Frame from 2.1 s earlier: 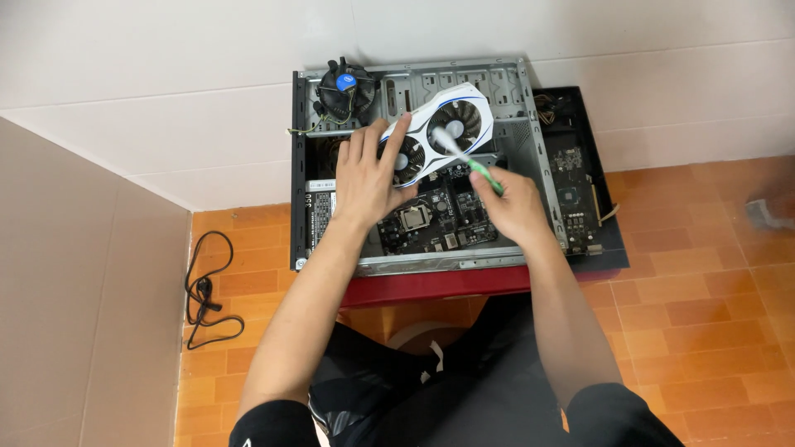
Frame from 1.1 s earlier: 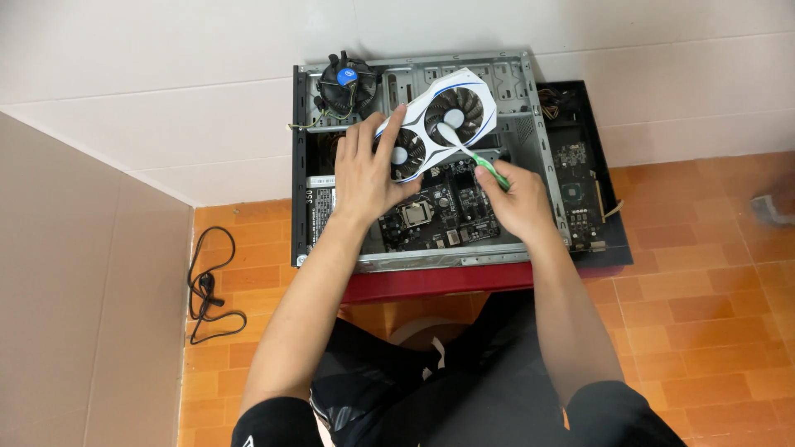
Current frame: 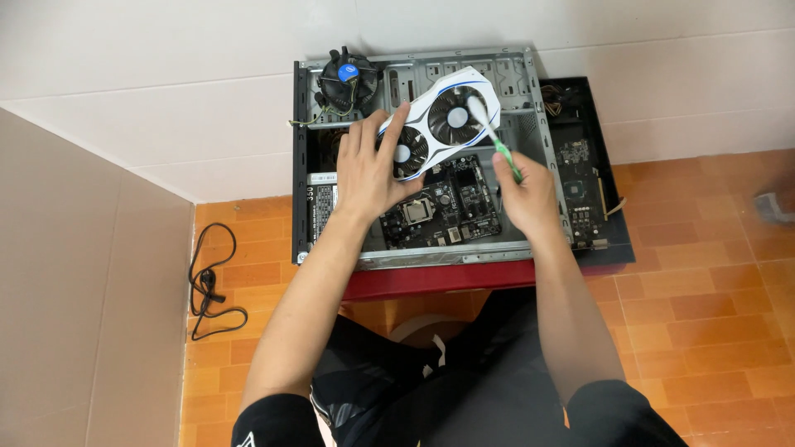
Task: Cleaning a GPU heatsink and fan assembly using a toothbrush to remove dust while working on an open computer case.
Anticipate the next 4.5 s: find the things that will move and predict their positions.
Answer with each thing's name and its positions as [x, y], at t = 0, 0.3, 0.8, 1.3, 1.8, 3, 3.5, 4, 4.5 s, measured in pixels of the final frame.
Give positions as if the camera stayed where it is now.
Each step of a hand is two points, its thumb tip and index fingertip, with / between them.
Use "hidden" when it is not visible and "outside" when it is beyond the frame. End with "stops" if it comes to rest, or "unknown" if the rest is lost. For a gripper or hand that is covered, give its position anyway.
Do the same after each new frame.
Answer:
green and white toothbrush: [498, 144] [476, 161] [478, 163] [486, 151] [484, 152] [487, 147] [480, 154] [478, 157] [484, 149]
left hand: [419, 169]/[405, 104] [419, 169]/[405, 104] [421, 167]/[390, 97] [420, 172]/[404, 103] [418, 171]/[407, 103] [404, 173]/[425, 115] [413, 172]/[416, 109] [410, 173]/[412, 107] [415, 173]/[397, 101]
right hand: [498, 156]/[498, 187] [477, 170]/[482, 196] [477, 173]/[491, 200] [484, 162]/[496, 194] [485, 162]/[492, 192] [489, 161]/[489, 187] [483, 167]/[486, 191] [481, 169]/[484, 192] [488, 161]/[489, 189]

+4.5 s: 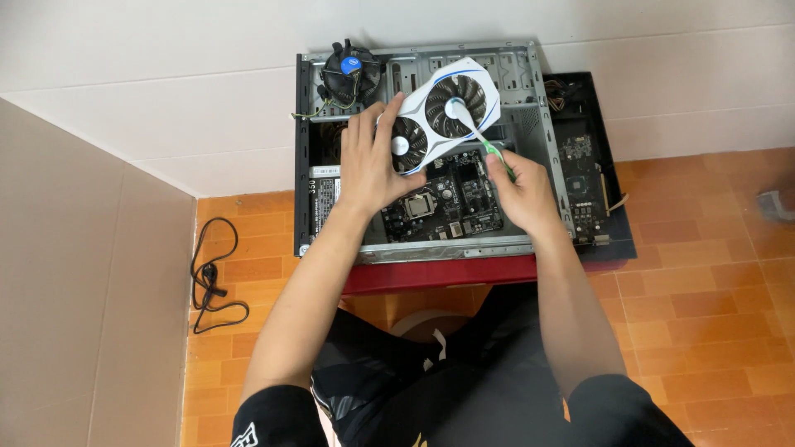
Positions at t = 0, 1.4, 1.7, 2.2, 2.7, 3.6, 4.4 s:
white dual-fan GPU heatsink assembly: [432, 119] [435, 126] [435, 124] [435, 125] [436, 124] [435, 125] [455, 164]
green and white toothbrush: [487, 144] [474, 155] [499, 137] [500, 140] [502, 138] [502, 136] [566, 136]
left hand: [417, 168]/[400, 95] [414, 168]/[412, 101] [415, 169]/[411, 101] [415, 169]/[410, 101] [417, 169]/[409, 100] [417, 169]/[409, 100] [431, 205]/[444, 149]
right hand: [491, 157]/[492, 185] [479, 168]/[482, 191] [502, 150]/[500, 179] [501, 150]/[499, 180] [504, 149]/[500, 177] [504, 150]/[500, 178] [499, 166]/[529, 153]

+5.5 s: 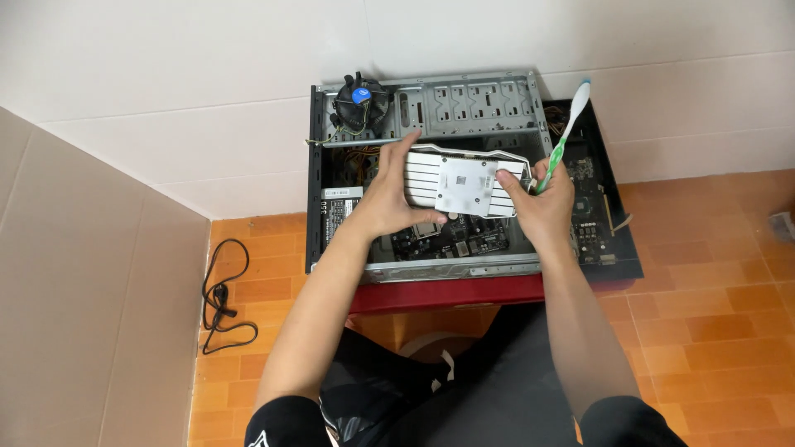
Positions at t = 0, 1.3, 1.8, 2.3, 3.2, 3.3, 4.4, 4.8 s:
white dual-fan GPU heatsink assembly: [462, 183] [439, 157] [434, 149] [436, 156] [434, 149] [430, 146] [426, 142] [434, 146]
green and white toothbrush: [560, 145] [507, 157] [510, 158] [499, 163] [478, 174] [491, 166] [481, 173] [489, 165]
left hand: [447, 223]/[418, 131] [416, 195]/[412, 127] [413, 191]/[404, 123] [413, 194]/[411, 127] [413, 192]/[403, 123] [410, 188]/[399, 121] [409, 186]/[395, 118] [407, 183]/[413, 121]
right hand: [500, 172]/[535, 184] [506, 168]/[506, 207] [514, 170]/[511, 204] [503, 174]/[503, 204] [484, 190]/[489, 214] [495, 181]/[500, 207] [486, 182]/[493, 211] [494, 179]/[494, 200]

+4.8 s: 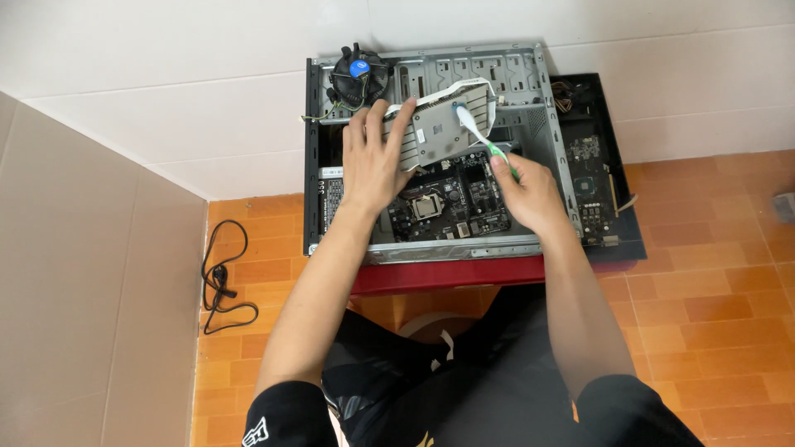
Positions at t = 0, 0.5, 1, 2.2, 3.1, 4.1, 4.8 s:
green and white toothbrush: [492, 147] [498, 144] [491, 148] [478, 162] [498, 146] [516, 136] [500, 146]
left hand: [407, 166]/[413, 99] [396, 134]/[426, 106] [411, 165]/[417, 101] [423, 166]/[391, 100] [420, 170]/[415, 101] [418, 168]/[411, 99] [416, 166]/[405, 96]
right hand: [496, 162]/[496, 183] [499, 158]/[500, 185] [496, 161]/[496, 187] [483, 169]/[497, 200] [506, 151]/[504, 188] [526, 144]/[515, 181] [508, 156]/[509, 192]

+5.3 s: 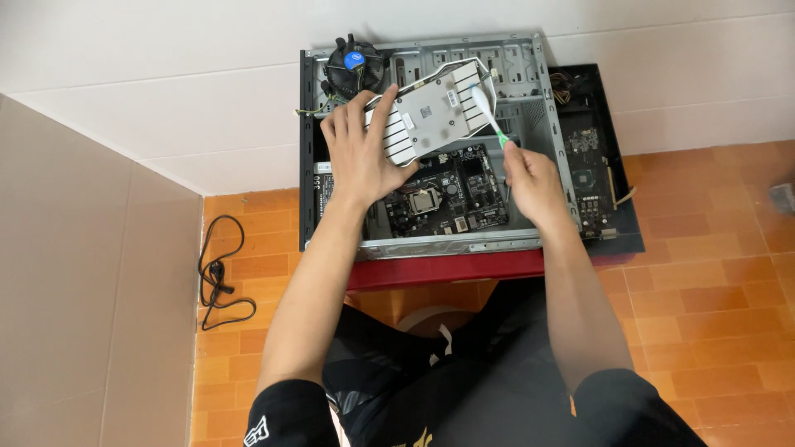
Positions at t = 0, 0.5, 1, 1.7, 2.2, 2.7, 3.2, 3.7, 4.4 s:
white dual-fan GPU heatsink assembly: [429, 114] [429, 114] [427, 112] [427, 113] [424, 106] [416, 102] [412, 98] [439, 127] [442, 131]
green and white toothbrush: [502, 137] [502, 135] [495, 140] [474, 156] [494, 139] [512, 132] [512, 131] [508, 132] [502, 135]
left hand: [411, 155]/[396, 86] [410, 153]/[399, 87] [408, 152]/[397, 85] [410, 157]/[397, 86] [414, 148]/[380, 83] [411, 146]/[370, 81] [407, 149]/[365, 80] [417, 165]/[410, 94] [417, 169]/[415, 97]
right hand: [510, 145]/[509, 184] [512, 144]/[509, 184] [503, 148]/[503, 186] [484, 165]/[493, 193] [503, 149]/[506, 184] [520, 141]/[512, 174] [520, 141]/[510, 169] [519, 138]/[513, 178] [511, 144]/[508, 183]

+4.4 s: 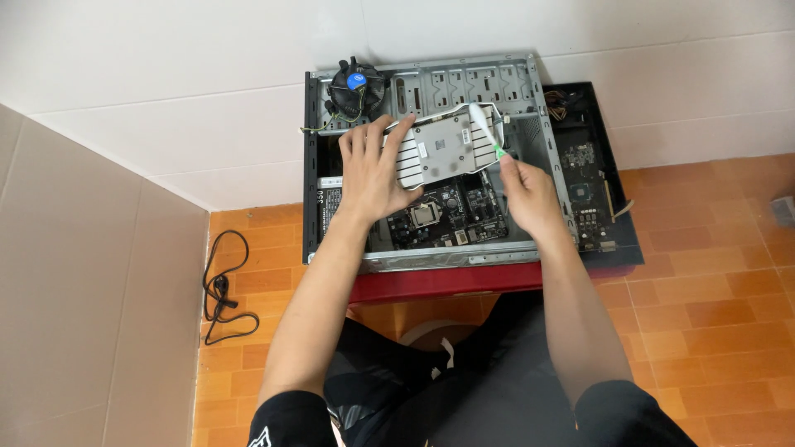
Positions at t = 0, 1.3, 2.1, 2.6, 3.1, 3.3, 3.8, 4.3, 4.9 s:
white dual-fan GPU heatsink assembly: [440, 147] [437, 148] [439, 151] [435, 145] [433, 140] [430, 135] [421, 126] [420, 125] [413, 118]
green and white toothbrush: [498, 150] [483, 160] [476, 164] [476, 168] [464, 176] [480, 162] [486, 157] [485, 157] [480, 164]
left hand: [415, 183]/[413, 114] [413, 189]/[413, 117] [413, 191]/[419, 124] [412, 185]/[412, 120] [413, 179]/[407, 117] [413, 175]/[402, 114] [411, 169]/[389, 109] [411, 169]/[388, 107] [414, 166]/[377, 104]
right hand: [507, 159]/[505, 196] [492, 169]/[492, 197] [483, 176]/[481, 188] [481, 179]/[479, 192] [474, 185]/[475, 200] [488, 174]/[486, 196] [492, 173]/[491, 191] [490, 171]/[491, 189] [483, 173]/[488, 194]

